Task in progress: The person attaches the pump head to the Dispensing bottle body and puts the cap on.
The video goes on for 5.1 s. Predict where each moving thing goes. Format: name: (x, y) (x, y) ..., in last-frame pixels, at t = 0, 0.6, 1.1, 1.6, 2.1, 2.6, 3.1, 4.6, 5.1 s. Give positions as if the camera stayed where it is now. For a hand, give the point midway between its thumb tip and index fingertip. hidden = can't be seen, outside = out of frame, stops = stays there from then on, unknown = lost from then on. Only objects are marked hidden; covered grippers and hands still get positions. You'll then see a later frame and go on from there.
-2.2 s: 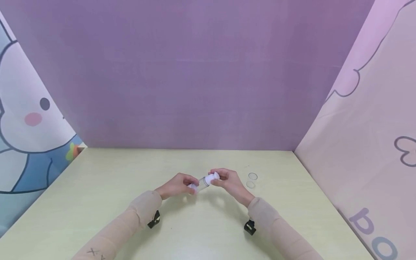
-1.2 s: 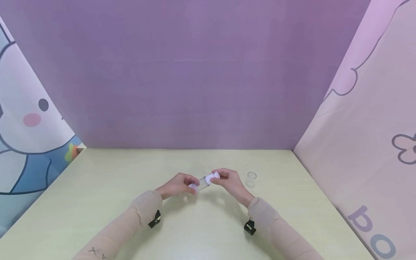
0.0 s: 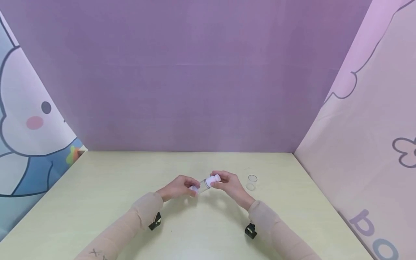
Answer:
right hand: (210, 178) (210, 180) (210, 179) (210, 180) (210, 180) (211, 180) (210, 179) (253, 175) (261, 177)

